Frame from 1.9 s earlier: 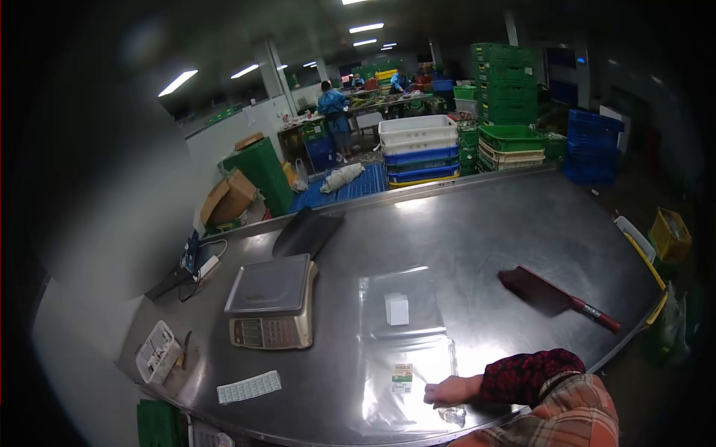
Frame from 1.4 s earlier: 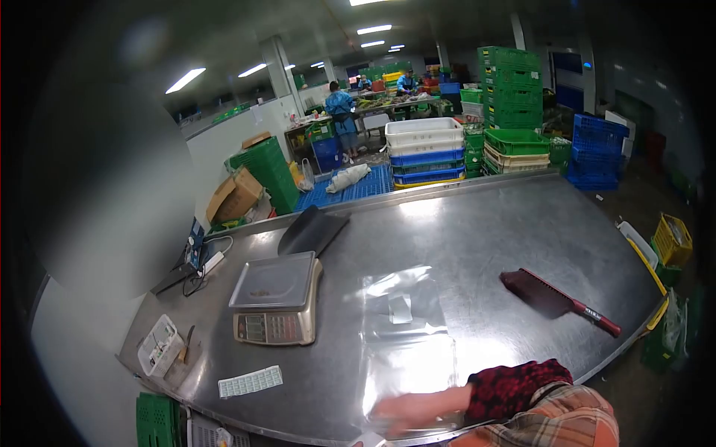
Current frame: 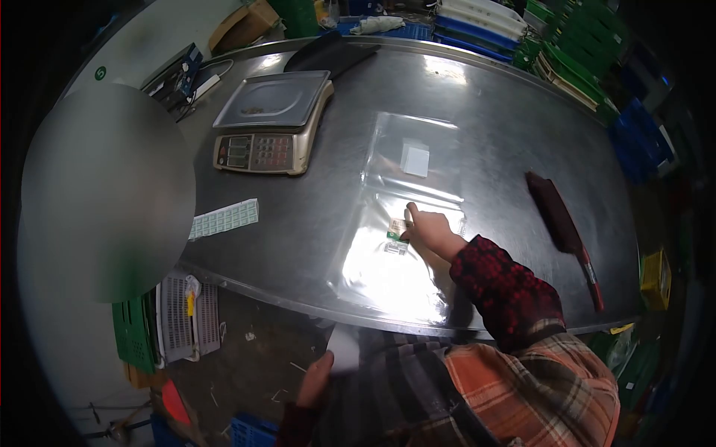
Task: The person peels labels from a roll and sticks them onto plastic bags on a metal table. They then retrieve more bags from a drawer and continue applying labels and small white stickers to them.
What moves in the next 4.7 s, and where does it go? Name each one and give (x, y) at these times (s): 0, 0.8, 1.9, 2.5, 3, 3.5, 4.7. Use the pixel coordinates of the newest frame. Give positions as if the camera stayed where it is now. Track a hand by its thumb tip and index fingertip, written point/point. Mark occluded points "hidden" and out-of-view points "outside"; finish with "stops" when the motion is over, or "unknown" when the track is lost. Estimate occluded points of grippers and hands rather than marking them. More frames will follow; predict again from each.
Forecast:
white label roll strip: (343, 349) (351, 333) (325, 337) (345, 348) (356, 329) (330, 342) (347, 335)
clear plastic bag: hidden (401, 252) (401, 252) (400, 253) (410, 161) (410, 161) hidden
clear plastic bag: hidden hidden hidden hidden (396, 253) (396, 253) (407, 166)
green and white label: (397, 236) (415, 162) (415, 162) hidden hidden hidden hidden
green and white label: hidden hidden (384, 299) (412, 161) (412, 161) (412, 161) hidden
green and white label: hidden hidden hidden hidden (361, 336) (392, 258) (416, 170)
left hand: (334, 360)/(342, 357) (334, 330)/(344, 337) (296, 322)/(309, 322) (349, 371)/(353, 362) (336, 321)/(346, 328) (299, 324)/(312, 324) (327, 324)/(342, 327)
right hand: (404, 236)/(410, 217) (389, 309)/(378, 288) (384, 298)/(382, 295) (422, 280)/(417, 263) (381, 316)/(371, 296) (396, 243)/(399, 243) (469, 178)/(468, 172)

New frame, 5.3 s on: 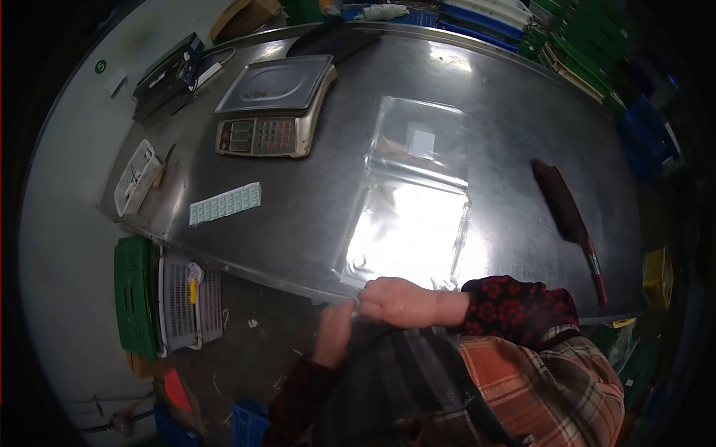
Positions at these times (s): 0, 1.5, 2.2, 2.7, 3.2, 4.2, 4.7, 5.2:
white label roll strip: (357, 308) (353, 318) (348, 336) (343, 336) (344, 314) (348, 333) (338, 337) (344, 321)
clear plastic bag: hidden (399, 234) (399, 234) (387, 241) (403, 147) (420, 142) hidden hidden
clear plastic bag: hidden hidden hidden hidden (402, 241) (402, 241) (413, 206) (421, 141)
green and white label: hidden hidden (403, 223) (401, 227) (411, 146) (422, 144) hidden hidden
green and white label: hidden hidden hidden hidden hidden (400, 222) (410, 187) (421, 141)
left hand: (352, 309)/(354, 306) (334, 307)/(346, 315) (338, 335)/(342, 334) (348, 353)/(352, 341) (323, 311)/(338, 316) (340, 345)/(347, 343) (339, 349)/(342, 345) (338, 318)/(339, 320)
right hand: (375, 320)/(370, 311) (375, 317)/(361, 296) (409, 216)/(413, 200) (426, 280)/(423, 268) (461, 165)/(461, 157) (410, 223)/(416, 199) (459, 186)/(457, 189) (368, 330)/(358, 322)

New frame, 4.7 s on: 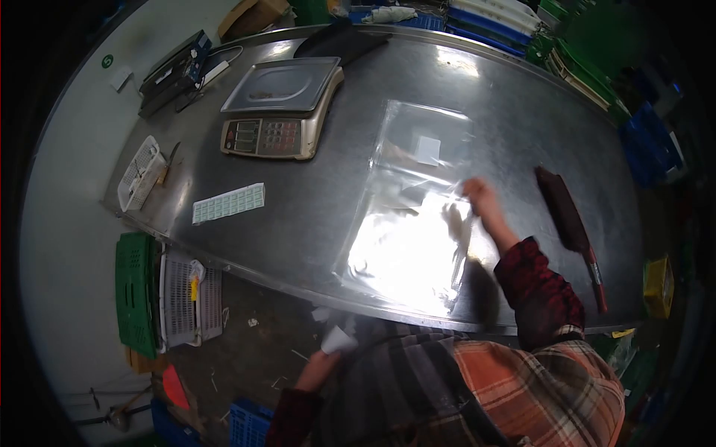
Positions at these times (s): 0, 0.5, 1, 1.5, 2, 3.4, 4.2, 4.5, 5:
white label roll strip: (338, 340) (345, 325) (333, 332) (344, 339) (344, 329) (351, 332) (338, 313) (344, 335) (340, 336)
clear plastic bag: (416, 212) (426, 147) (426, 147) (426, 147) hidden hidden hidden hidden hidden
clear plastic bag: hidden (406, 241) (406, 241) (406, 243) (425, 153) (426, 149) hidden hidden hidden
clear plastic bag: hidden hidden hidden hidden (408, 247) (407, 242) (427, 149) stops
green and white label: (414, 193) (427, 147) (427, 147) hidden hidden hidden hidden hidden hidden
green and white label: hidden hidden (406, 226) (407, 228) (426, 155) (426, 150) hidden hidden hidden
green and white label: hidden hidden hidden hidden hidden hidden hidden (407, 226) (427, 151)
left hand: (339, 352)/(342, 348) (339, 322)/(340, 324) (316, 326)/(327, 325) (345, 357)/(349, 351) (331, 330)/(339, 334) (348, 348)/(354, 343) (309, 312)/(318, 311) (337, 338)/(333, 330) (342, 352)/(346, 347)
right hand: (463, 193)/(461, 196) (368, 335)/(359, 326) (410, 218)/(417, 210) (427, 278)/(426, 267) (482, 159)/(483, 156) (436, 255)/(434, 251) (390, 283)/(386, 277) (414, 224)/(418, 208) (439, 244)/(438, 243)

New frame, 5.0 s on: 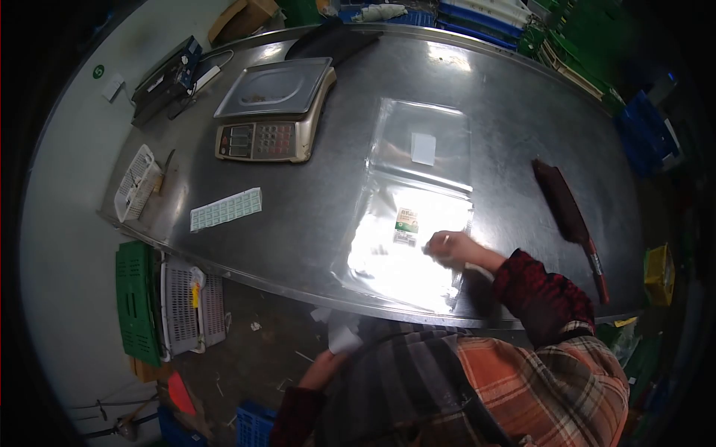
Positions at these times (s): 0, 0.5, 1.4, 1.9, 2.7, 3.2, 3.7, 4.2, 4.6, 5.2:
white label roll strip: (343, 337) (346, 325) (329, 333) (329, 341) (329, 356) (338, 331) (333, 351) (353, 352) (311, 349) (352, 340)
clear plastic bag: (405, 241) (421, 146) (421, 146) hidden hidden hidden hidden hidden hidden hidden
green and white label: hidden hidden hidden hidden hidden hidden hidden (360, 343) (423, 217) (411, 224)
left hand: (346, 354)/(350, 349) (344, 319)/(347, 321) (302, 327)/(309, 323) unknown
right hand: (439, 242)/(437, 240) (370, 333)/(360, 325) (406, 220)/(412, 215) unknown

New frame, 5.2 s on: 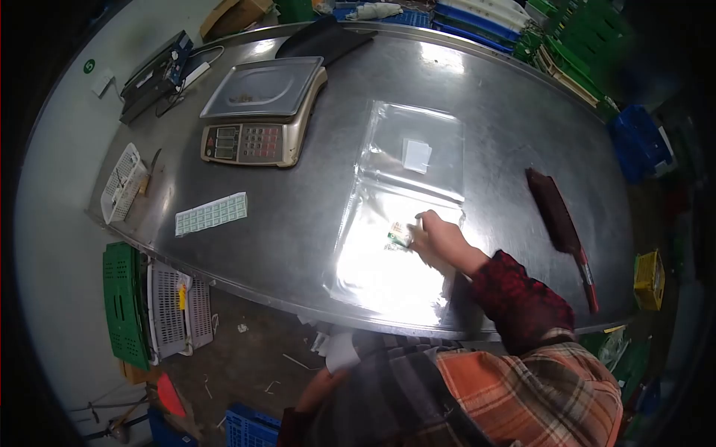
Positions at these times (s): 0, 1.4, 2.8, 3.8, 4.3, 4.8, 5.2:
white label roll strip: (340, 352) (314, 352) (326, 351) (330, 372) (328, 349) (321, 341) (329, 365)
clear plastic bag: hidden hidden (385, 265) (393, 256) (408, 161) stops
green and white label: (401, 235) (415, 166) hidden hidden hidden hidden hidden
green and white label: hidden (389, 264) (405, 173) hidden hidden hidden hidden
green and white label: hidden hidden (320, 387) (406, 176) (406, 176) (406, 176) hidden
green and white label: hidden hidden hidden hidden (338, 356) (368, 313) (394, 240)
left hand: (344, 371)/(350, 361) (277, 345)/(288, 340) (316, 347)/(321, 350) (333, 391)/(340, 384) (303, 351)/(318, 350) (287, 345)/(296, 338) (312, 375)/(327, 373)
right hand: (413, 250)/(417, 224) (390, 251)/(392, 247) (350, 363)/(339, 360) (417, 278)/(415, 271) (357, 332)/(336, 316) (366, 313)/(363, 308) (400, 239)/(409, 214)

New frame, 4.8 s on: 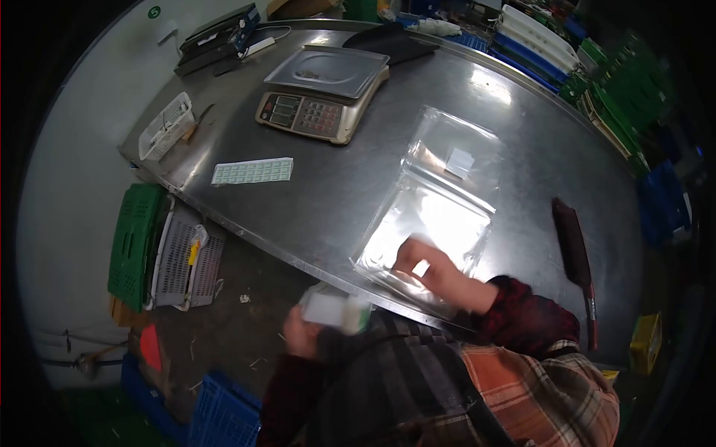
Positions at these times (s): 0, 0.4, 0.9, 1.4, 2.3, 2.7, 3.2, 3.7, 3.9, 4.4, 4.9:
white label roll strip: (335, 311) (339, 333) (330, 341) (326, 329) (306, 325) (341, 339) (347, 331) (337, 321) (335, 320) (320, 337) (317, 349)
clear plastic bag: (425, 240) (425, 240) (422, 242) (455, 154) (456, 157) (456, 157) (456, 157) hidden hidden hidden hidden
clear plastic bag: hidden hidden hidden (421, 244) (421, 244) (421, 244) (425, 245) (458, 157) stops
green and white label: (401, 275) (426, 229) (425, 232) (459, 158) (458, 161) hidden hidden hidden hidden hidden hidden
green and white label: hidden hidden hidden hidden (419, 242) (427, 230) (429, 235) (459, 161) (460, 161) (461, 162) hidden
green and white label: hidden hidden hidden hidden hidden hidden hidden hidden (345, 335) (407, 250) (431, 228)
left hand: (300, 306)/(310, 303) (321, 337)/(334, 342) (336, 364)/(338, 355) (310, 325)/(321, 327) (280, 317)/(294, 310) (338, 360)/(347, 360) (347, 351)/(351, 346) (329, 319)/(327, 327) (332, 318)/(334, 330) (295, 325)/(308, 324) (300, 339)/(307, 338)
right hand: (399, 274)/(397, 268) (431, 230)/(444, 209) (442, 281)/(440, 272) (531, 157)/(530, 159) (425, 240)/(430, 238) (434, 241)/(443, 218) (442, 281)/(443, 275) (474, 198)/(474, 193) (357, 328)/(349, 312) (410, 259)/(413, 252) (444, 221)/(456, 212)

